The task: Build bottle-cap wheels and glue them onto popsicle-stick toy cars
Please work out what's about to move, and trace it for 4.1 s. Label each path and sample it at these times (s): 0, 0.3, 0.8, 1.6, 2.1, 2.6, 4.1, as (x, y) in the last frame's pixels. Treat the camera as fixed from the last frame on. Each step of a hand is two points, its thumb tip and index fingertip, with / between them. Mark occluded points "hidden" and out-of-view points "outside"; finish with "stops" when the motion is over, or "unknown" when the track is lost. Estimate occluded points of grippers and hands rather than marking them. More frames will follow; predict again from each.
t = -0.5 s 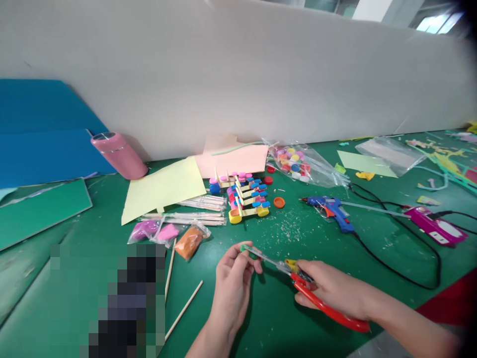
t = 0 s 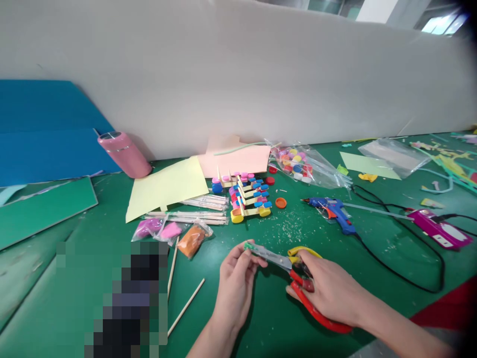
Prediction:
right hand: (291, 286)/(301, 276) (292, 278)/(297, 260) (297, 280)/(300, 274) (291, 281)/(298, 270) (293, 282)/(300, 263) (296, 281)/(301, 256) (291, 279)/(305, 283)

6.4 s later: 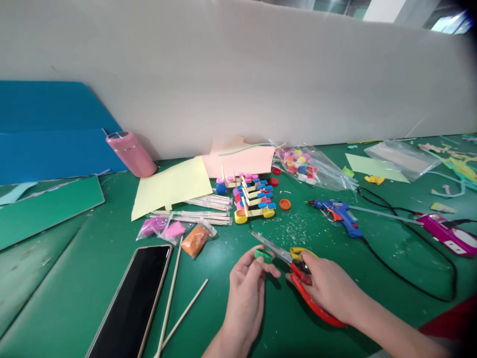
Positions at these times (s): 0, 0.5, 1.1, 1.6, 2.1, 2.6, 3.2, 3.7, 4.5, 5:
scissors with red and yellow handles: (298, 266) (302, 269) (301, 273) (299, 279) (297, 267) (297, 260) (298, 272) (297, 268) (305, 263) (300, 266)
green bottle cap: (263, 256) (257, 248) (256, 249) (251, 247) (250, 247) (250, 246) (248, 246) (252, 248) (253, 246) (256, 247)
left hand: (262, 254)/(266, 248) (261, 251)/(262, 241) (259, 252)/(260, 241) (255, 248)/(256, 240) (254, 247)/(256, 240) (255, 247)/(258, 240) (253, 246)/(257, 239) (259, 251)/(261, 240) (259, 251)/(257, 238) (264, 255)/(258, 240)
right hand: (293, 274)/(302, 273) (298, 285)/(302, 260) (294, 282)/(305, 275) (293, 292)/(307, 298) (294, 274)/(304, 271) (298, 266)/(303, 261) (292, 288)/(305, 291) (288, 282)/(301, 272) (299, 276)/(305, 259) (293, 279)/(302, 263)

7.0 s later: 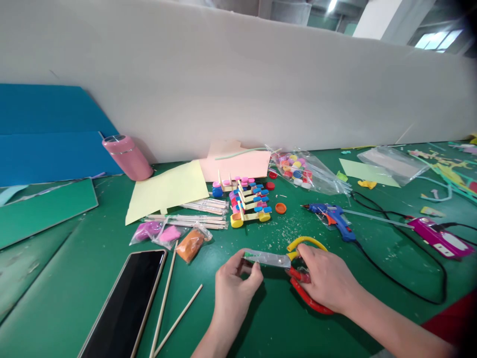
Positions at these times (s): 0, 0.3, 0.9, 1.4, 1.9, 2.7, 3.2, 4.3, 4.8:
scissors with red and yellow handles: (294, 266) (295, 273) (293, 270) (293, 265) (297, 265) (291, 275) (294, 271) (298, 259) (293, 271)
left hand: (258, 264)/(259, 264) (257, 263)/(258, 261) (255, 262)/(255, 257) (256, 264)/(257, 263) (257, 262)/(252, 248) (255, 262)/(254, 251) (254, 262)/(248, 244) (255, 259)/(249, 246) (256, 260)/(249, 249)
right hand: (298, 272)/(301, 265) (291, 280)/(301, 278) (288, 284)/(300, 274) (290, 274)/(300, 266) (291, 277)/(301, 267) (282, 286)/(298, 284) (287, 284)/(293, 265) (289, 272)/(298, 274) (285, 282)/(296, 273)

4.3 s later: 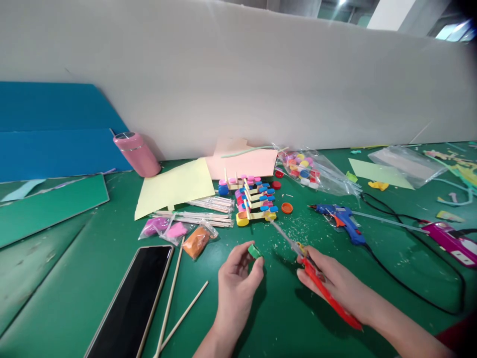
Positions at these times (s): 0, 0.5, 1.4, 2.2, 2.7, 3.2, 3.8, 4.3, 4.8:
scissors with red and yellow handles: (305, 260) (299, 271) (300, 271) (302, 267) (301, 268) (301, 270) (295, 271) (292, 276) (293, 276)
left hand: (261, 258)/(255, 244) (262, 259)/(254, 247) (261, 261)/(253, 247) (263, 259)/(257, 244) (261, 256)/(257, 244) (260, 254)/(256, 239) (258, 258)/(252, 244) (255, 256)/(248, 241) (253, 256)/(245, 237)
right hand: (295, 273)/(305, 275) (291, 282)/(302, 274) (294, 281)/(301, 267) (294, 280)/(302, 270) (294, 279)/(302, 263) (295, 284)/(299, 261) (289, 282)/(300, 271) (286, 290)/(297, 286) (289, 291)/(299, 289)

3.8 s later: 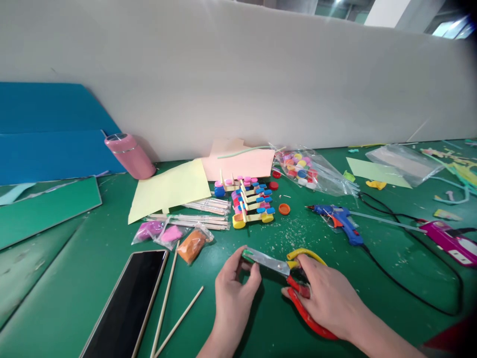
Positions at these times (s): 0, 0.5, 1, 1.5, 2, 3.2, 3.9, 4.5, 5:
left hand: (255, 263)/(248, 248) (251, 261)/(245, 245) (249, 261)/(241, 241) (252, 261)/(240, 238) (254, 262)/(248, 242) (255, 263)/(244, 248) stops
right hand: (286, 287)/(298, 275) (283, 296)/(295, 291) (286, 297)/(297, 294) (288, 300)/(302, 301) (288, 293)/(299, 279) (288, 292)/(296, 271) (291, 294)/(299, 281) (292, 293)/(299, 274) (296, 289)/(304, 281)

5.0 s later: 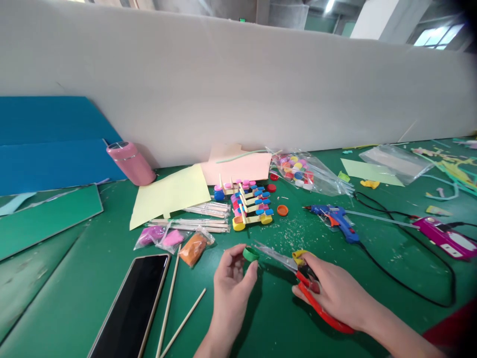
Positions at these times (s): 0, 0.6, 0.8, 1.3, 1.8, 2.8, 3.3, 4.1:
scissors with red and yellow handles: (301, 271) (299, 275) (299, 276) (302, 272) (305, 273) (312, 270) (312, 272) (310, 277)
left hand: (255, 261)/(246, 248) (257, 262)/(247, 247) (256, 262)/(248, 248) (258, 260)/(249, 246) (256, 259)/(249, 245) (258, 262)/(256, 244) stops
right hand: (295, 287)/(304, 279) (292, 290)/(306, 283) (291, 289)/(305, 281) (295, 287)/(299, 273) (301, 290)/(308, 271) (308, 286)/(322, 275) (307, 287)/(323, 279) (306, 294)/(318, 285)

